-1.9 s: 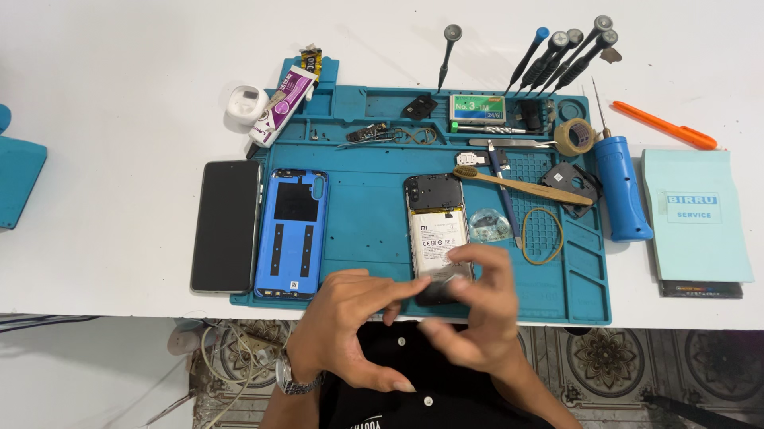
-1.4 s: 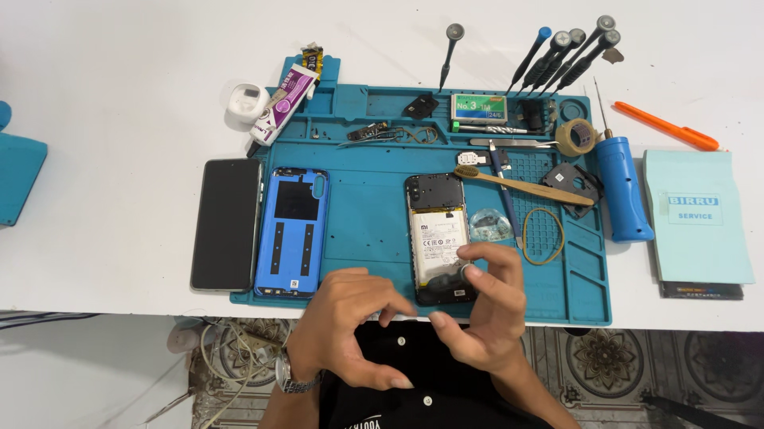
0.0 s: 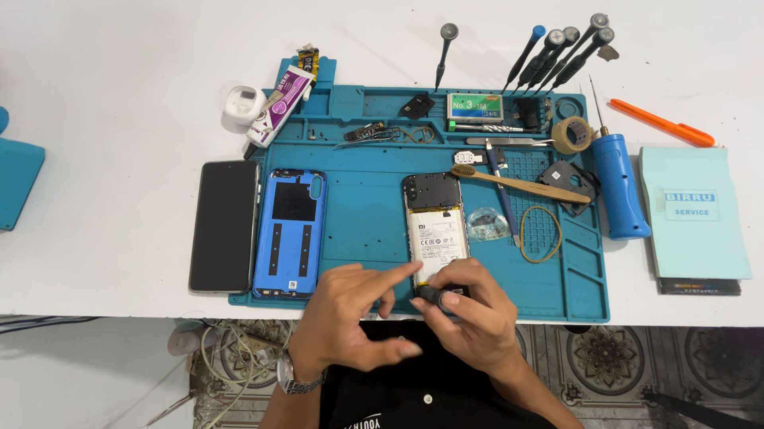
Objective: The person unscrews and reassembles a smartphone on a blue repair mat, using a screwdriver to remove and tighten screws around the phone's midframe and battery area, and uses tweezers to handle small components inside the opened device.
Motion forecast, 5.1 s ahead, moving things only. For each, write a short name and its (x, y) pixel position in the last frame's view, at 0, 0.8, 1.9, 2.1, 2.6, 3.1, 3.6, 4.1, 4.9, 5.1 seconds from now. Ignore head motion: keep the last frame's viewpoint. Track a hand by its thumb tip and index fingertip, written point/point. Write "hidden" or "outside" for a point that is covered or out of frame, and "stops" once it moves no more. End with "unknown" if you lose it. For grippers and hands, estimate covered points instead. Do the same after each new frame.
opened smartphone with exposed battery: (436, 237) (440, 236) (438, 238) (438, 238) (438, 238) (437, 234) (455, 237) (472, 243) (474, 253) (474, 252)
black precision screwdriver: (439, 297) (455, 282) (494, 272) (511, 271) (516, 259) (545, 247) (564, 239) (591, 226) (604, 231) (609, 232)
clear round plastic piece: (487, 223) (487, 223) (487, 223) (487, 223) (487, 223) (487, 223) (510, 235) (537, 262) (545, 288) (545, 288)
left hand: (419, 352)/(417, 265) (407, 300)/(413, 270) (394, 251)/(388, 246) (397, 251)/(384, 235) (453, 298)/(411, 263) (481, 277)/(455, 241) (476, 291)/(474, 252) (455, 307)/(498, 293) (477, 294)/(498, 262) (481, 292)/(509, 267)
right hand: (417, 301)/(446, 290) (444, 291)/(482, 269) (491, 271)/(545, 257) (508, 268)/(561, 252) (511, 259)/(557, 238) (554, 239)/(592, 212) (569, 234)/(618, 224) (598, 223)/(648, 216) (610, 224)/(660, 220) (614, 225)/(664, 220)

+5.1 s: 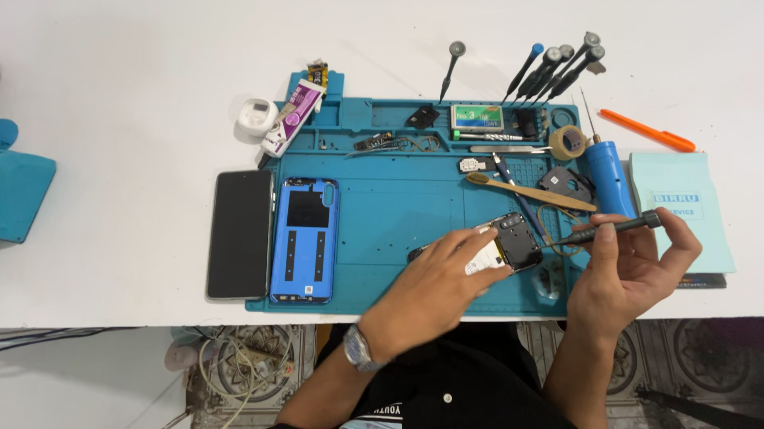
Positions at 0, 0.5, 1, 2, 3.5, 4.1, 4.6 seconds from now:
opened smartphone with exposed battery: (477, 255) (480, 249) (461, 257) (460, 264) (455, 261) stops
black precision screwdriver: (603, 232) (599, 233) (589, 235) (579, 243) (536, 229) (542, 233) (519, 242)
left hand: (485, 293)/(512, 269) (501, 277)/(506, 231) (478, 289)/(484, 254) (480, 302)/(478, 253) (475, 301)/(480, 265) stops
right hand: (608, 226)/(653, 221) (602, 229)/(650, 219) (599, 226)/(643, 220) (577, 241)/(627, 234) (521, 239)/(564, 216) (525, 237)/(573, 225) (502, 259)/(547, 240)

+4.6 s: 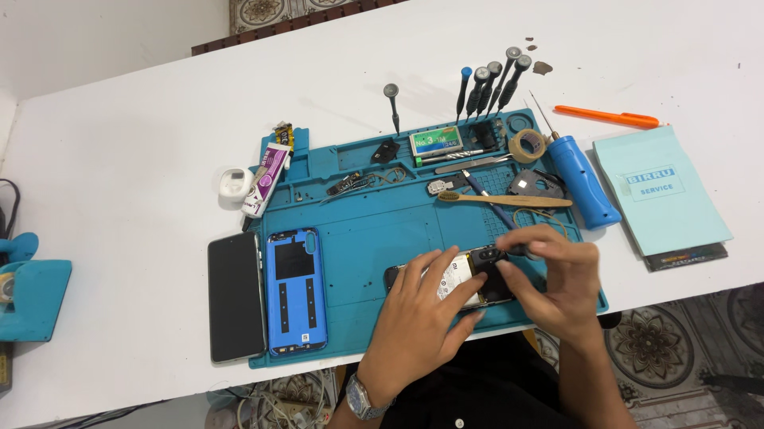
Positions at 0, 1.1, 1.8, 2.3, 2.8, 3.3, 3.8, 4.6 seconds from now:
black precision screwdriver: (511, 250) (521, 238) (530, 234) (524, 239) (519, 237) (532, 231) (509, 252) (513, 247)
right hand: (499, 270)/(535, 243) (502, 254)/(547, 221) (541, 247)/(562, 219) (512, 255)/(550, 222) (502, 263)/(541, 225) (514, 247)/(558, 213) (497, 274)/(529, 243) (505, 257)/(526, 240)

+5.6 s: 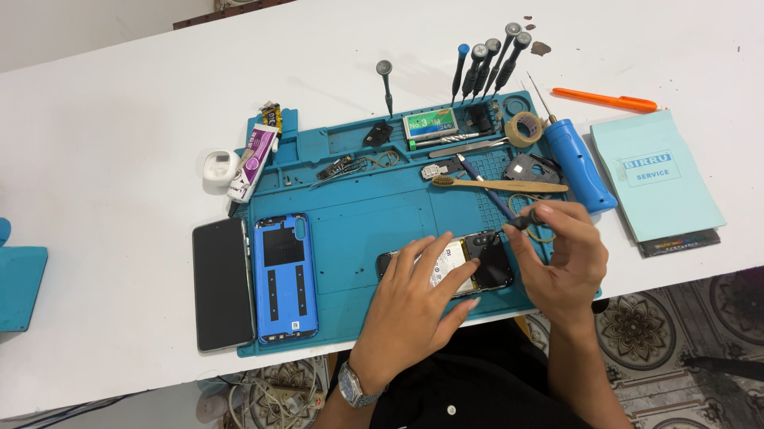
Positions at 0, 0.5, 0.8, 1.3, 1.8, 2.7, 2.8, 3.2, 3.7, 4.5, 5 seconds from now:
black precision screwdriver: (519, 223) (521, 222) (514, 214) (530, 214) (535, 213) (541, 226) (540, 226) (540, 226) (537, 239) (515, 243) (515, 241)
left hand: (474, 306)/(471, 263) (475, 305)/(473, 262) (476, 304)/(472, 262) (476, 304)/(471, 264) (476, 306)/(472, 264) (351, 269)/(352, 253) (344, 265)/(344, 250) (358, 277)/(361, 261) (380, 277)/(375, 258) (471, 312)/(463, 274) (480, 276)/(484, 238)
right hand: (510, 231)/(542, 209) (497, 223)/(543, 207) (501, 225)/(530, 194) (515, 219)/(554, 191) (523, 219)/(563, 192) (549, 220)/(594, 208) (548, 221)/(592, 209) (547, 220)/(593, 203) (548, 230)/(588, 218) (520, 231)/(548, 224) (506, 235)/(536, 222)

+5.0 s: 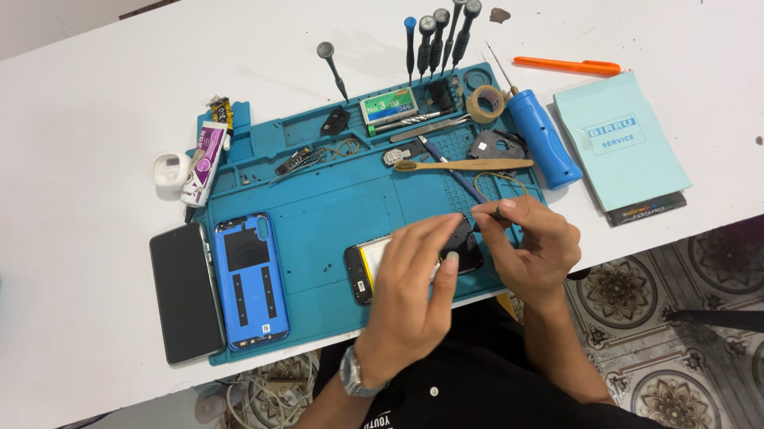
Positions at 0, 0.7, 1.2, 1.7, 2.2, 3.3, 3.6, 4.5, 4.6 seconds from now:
black precision screwdriver: (487, 220) (484, 232) (489, 231) (493, 227) (492, 232) (499, 224) (486, 243) (502, 224) (499, 228)
left hand: (453, 260)/(455, 220) (482, 295)/(477, 273) (499, 330)/(481, 261) (500, 332)/(462, 229) (513, 350)/(486, 314) (504, 326)/(454, 225) (508, 330)/(467, 233) (512, 330)/(489, 246) (514, 331)/(490, 248)
right hand: (479, 214)/(506, 200) (484, 237)/(500, 222) (498, 228)/(506, 219) (506, 224)/(515, 214) (502, 233)/(513, 223) (519, 215)/(526, 204) (495, 261)/(500, 248) (513, 228)/(522, 212) (513, 228)/(523, 216)

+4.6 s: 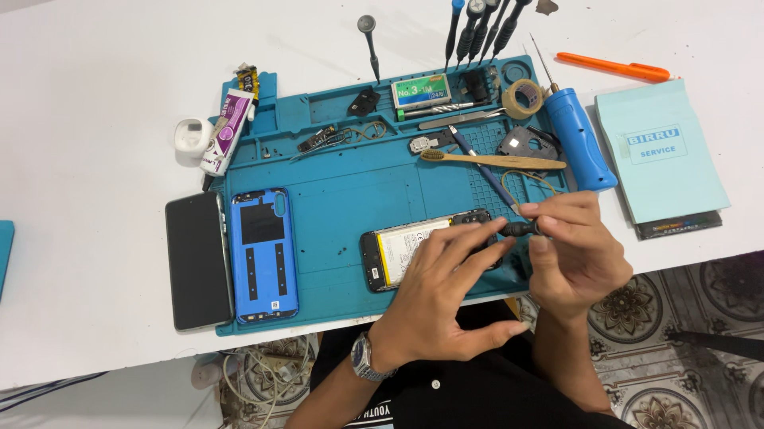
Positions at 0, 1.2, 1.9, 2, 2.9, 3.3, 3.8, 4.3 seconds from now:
black precision screwdriver: (518, 229) (513, 235) (521, 225) (512, 235) (517, 229) (524, 226) (501, 244) (513, 231)
left hand: (522, 334)/(506, 248) (501, 318)/(475, 232) (510, 339)/(480, 228) (511, 340)/(476, 225) (514, 342)/(473, 220) (513, 342)/(477, 224) (511, 338)/(468, 218) (512, 336)/(471, 220)
right hand: (533, 230)/(545, 220) (522, 242)/(529, 228) (542, 222)/(555, 208) (518, 244)/(528, 230) (525, 237)/(535, 219) (540, 224)/(551, 208) (498, 264)/(505, 243) (527, 234)/(537, 204)

